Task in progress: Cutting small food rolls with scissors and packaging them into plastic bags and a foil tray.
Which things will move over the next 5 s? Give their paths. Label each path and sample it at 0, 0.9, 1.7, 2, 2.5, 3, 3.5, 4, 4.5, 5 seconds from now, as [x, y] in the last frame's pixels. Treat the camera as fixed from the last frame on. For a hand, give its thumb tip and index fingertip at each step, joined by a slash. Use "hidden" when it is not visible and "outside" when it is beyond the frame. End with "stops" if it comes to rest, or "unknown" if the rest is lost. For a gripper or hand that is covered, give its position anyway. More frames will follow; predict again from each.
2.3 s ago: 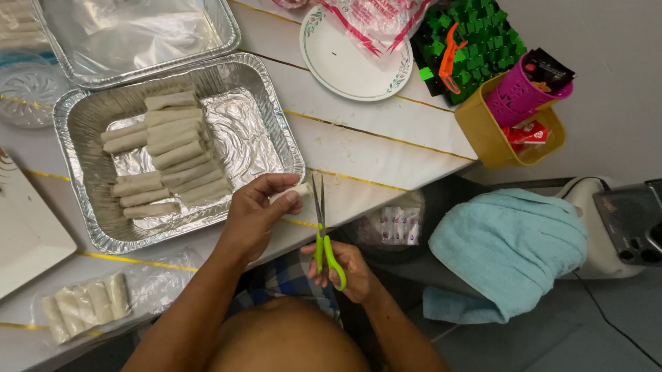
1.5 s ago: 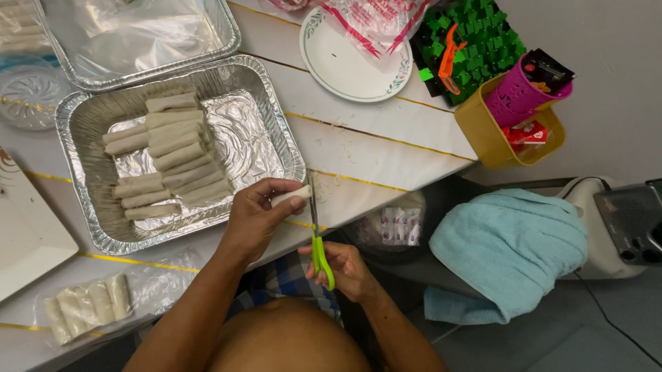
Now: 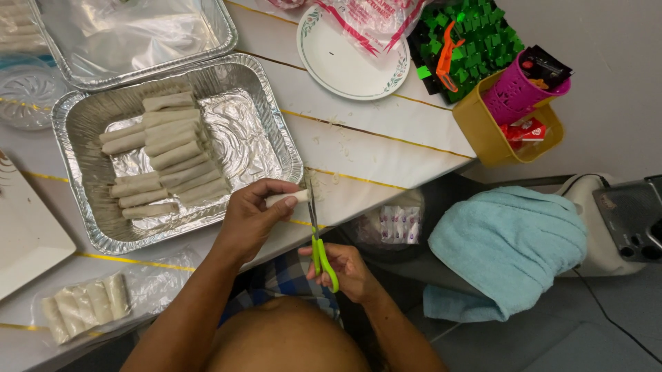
green-handled scissors: [317, 236] [319, 232] [313, 236] [313, 237] [326, 226] [324, 223] [329, 223] [322, 243] [350, 168] [335, 170]
small white food roll: [289, 198] [289, 199] [287, 200] [287, 201] [284, 200] [284, 202] [287, 206] [286, 209] [272, 218] [253, 223]
left hand: [295, 198]/[295, 186] [291, 193]/[294, 187] [292, 193]/[293, 189] [291, 192]/[294, 190] [284, 193]/[289, 188] [287, 207]/[287, 191] [296, 214]/[295, 193] [293, 215]/[297, 199] [279, 226]/[278, 205] [256, 229]/[259, 209]
right hand: [321, 277]/[303, 253] [321, 274]/[306, 248] [313, 277]/[304, 252] [312, 278]/[303, 254] [325, 261]/[313, 240] [319, 260]/[316, 233] [326, 265]/[319, 234] [334, 290]/[307, 265] [355, 202]/[371, 182] [353, 191]/[351, 179]

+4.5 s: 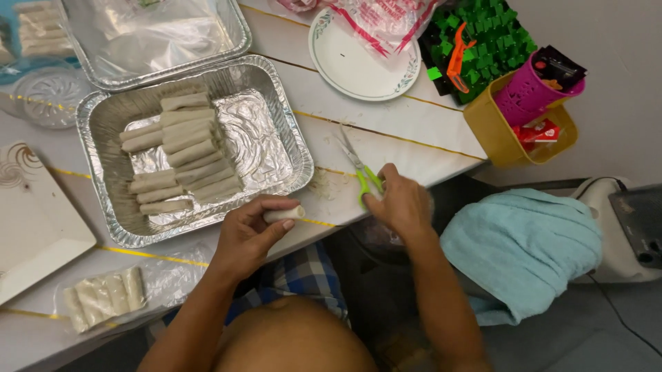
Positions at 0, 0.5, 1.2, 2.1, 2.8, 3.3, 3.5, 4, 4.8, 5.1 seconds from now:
green-handled scissors: [360, 167] [346, 170] stops
small white food roll: [284, 214] [265, 219] [261, 239] [260, 242] [249, 250] [222, 259] [220, 266] [203, 277] [176, 307] [119, 314]
left hand: [291, 222]/[290, 202] [269, 224]/[272, 206] [273, 246]/[270, 223] [270, 244]/[269, 225] [251, 245]/[258, 230] [225, 252]/[231, 239] [222, 261]/[224, 246] [210, 271]/[213, 266] [180, 316]/[173, 305] [127, 321]/[119, 317]
right hand: [366, 200]/[381, 181] [363, 189]/[361, 178] [270, 245]/[276, 236] [272, 247]/[274, 241] [252, 258]/[245, 241] [223, 279]/[214, 244] [226, 277]/[224, 249] [213, 293]/[208, 260] [182, 306]/[184, 273] [155, 304]/[151, 270]

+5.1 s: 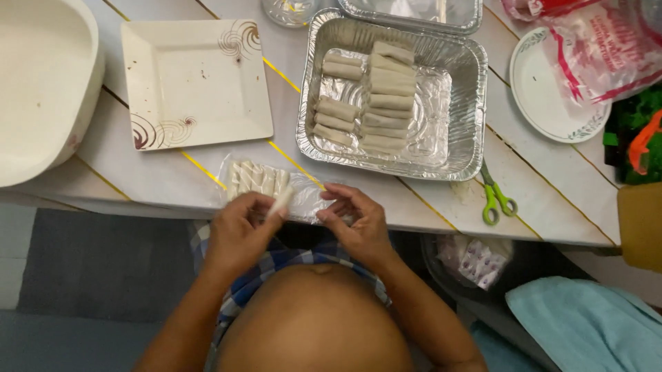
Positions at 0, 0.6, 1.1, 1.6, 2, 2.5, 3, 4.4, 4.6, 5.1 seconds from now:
small white food roll: [278, 205] [280, 186] [280, 184] [318, 202] [358, 212] [376, 224] [372, 230] [354, 226] [351, 230] [336, 224]
clear plastic bag of rolls: [277, 191] [290, 190] [292, 189] [286, 187] [286, 187] [288, 189] [292, 191] [294, 194] [296, 194] [290, 194]
left hand: [284, 214]/[276, 207] [285, 194]/[270, 189] [285, 190]/[269, 188] [317, 209]/[310, 203] [346, 224]/[336, 217] [336, 223]/[329, 223] [340, 220]/[335, 220] [328, 230]/[324, 232] stops
right hand: [318, 213]/[327, 183] [339, 211]/[340, 195] [342, 210]/[343, 193] [317, 232]/[329, 194] [354, 229]/[368, 200] [371, 244]/[385, 214] [370, 246]/[376, 221] [355, 240]/[349, 221] [352, 244]/[345, 222] [337, 233]/[330, 217]

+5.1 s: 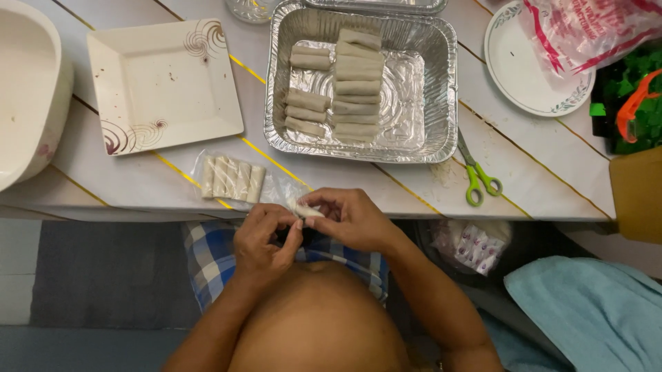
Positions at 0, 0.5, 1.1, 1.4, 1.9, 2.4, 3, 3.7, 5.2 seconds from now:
small white food roll: [309, 212] [295, 200] [290, 198] [284, 197] [269, 199] stops
clear plastic bag of rolls: [255, 183] [251, 181] [250, 181] [249, 182] [245, 186] [244, 192] [237, 190] [247, 195] [253, 190]
left hand: [299, 219]/[297, 221] [299, 218]/[297, 220] [303, 220]/[301, 224] [308, 225]/[304, 229] [308, 232]/[304, 236] [304, 234]/[299, 238] [298, 232]/[295, 236] [308, 243]/[305, 249] [260, 220]/[257, 223]
right hand: [310, 221]/[303, 205] [301, 215]/[293, 190] [303, 212]/[297, 189] [300, 209]/[305, 184] [277, 213]/[284, 177] [277, 214]/[280, 184] [275, 214]/[274, 184] [280, 193]/[276, 180] [292, 192]/[270, 170]

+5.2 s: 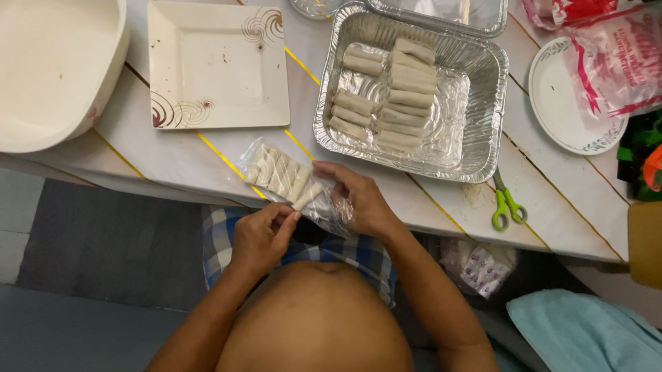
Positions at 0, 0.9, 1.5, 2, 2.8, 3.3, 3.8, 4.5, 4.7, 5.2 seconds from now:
small white food roll: [307, 196] [306, 191] [312, 185] [311, 180] [307, 182] [308, 179] [310, 178] [314, 177] [317, 180] [316, 172]
clear plastic bag of rolls: [296, 185] [300, 183] [299, 179] [312, 183] [307, 183] [308, 180] [313, 182] [303, 178] [296, 185] [299, 187]
left hand: [297, 215]/[294, 218] [304, 214]/[296, 215] [301, 208]/[292, 187] [307, 214]/[323, 160] [308, 207]/[318, 160] [309, 201]/[317, 159] [316, 199]/[318, 165] [317, 202]/[321, 158] [311, 184]/[324, 155] [310, 169]/[314, 160]
right hand: [333, 192]/[316, 167] [332, 182]/[329, 174] [353, 185]/[364, 169] [374, 197]/[353, 182] [326, 206]/[325, 164] [347, 193]/[352, 162] [352, 177]/[352, 164] [334, 168]/[334, 168] [335, 162]/[332, 163] [322, 158]/[320, 158]

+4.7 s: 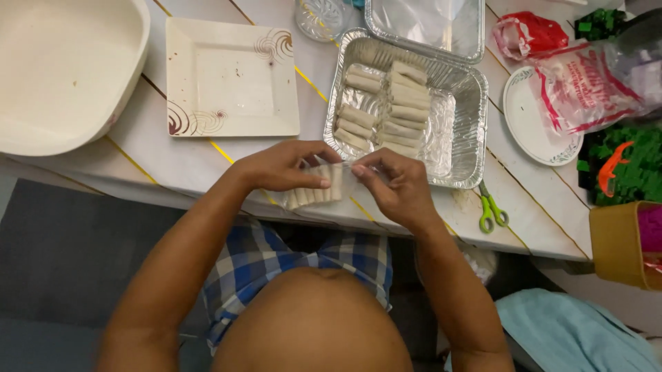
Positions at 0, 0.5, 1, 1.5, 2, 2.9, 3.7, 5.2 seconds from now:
small white food roll: [336, 182] [337, 174] [338, 177] [348, 200] [342, 221] hidden hidden [328, 219]
clear plastic bag of rolls: [317, 186] [322, 187] [326, 193] [341, 210] [337, 231] [333, 208] [325, 204] [330, 219]
left hand: [329, 186]/[338, 161] [327, 172]/[329, 164] [327, 180]/[338, 173] [336, 203]/[337, 172] [330, 227]/[347, 188] [334, 188]/[356, 152] [341, 181]/[332, 174] [307, 198]/[349, 186]
right hand: [357, 164]/[354, 164] [352, 158]/[349, 158] [353, 138]/[352, 139] [367, 159]/[365, 161] [346, 202]/[338, 198] [337, 180]/[337, 177] [339, 206]/[352, 192] [336, 155]/[343, 178]

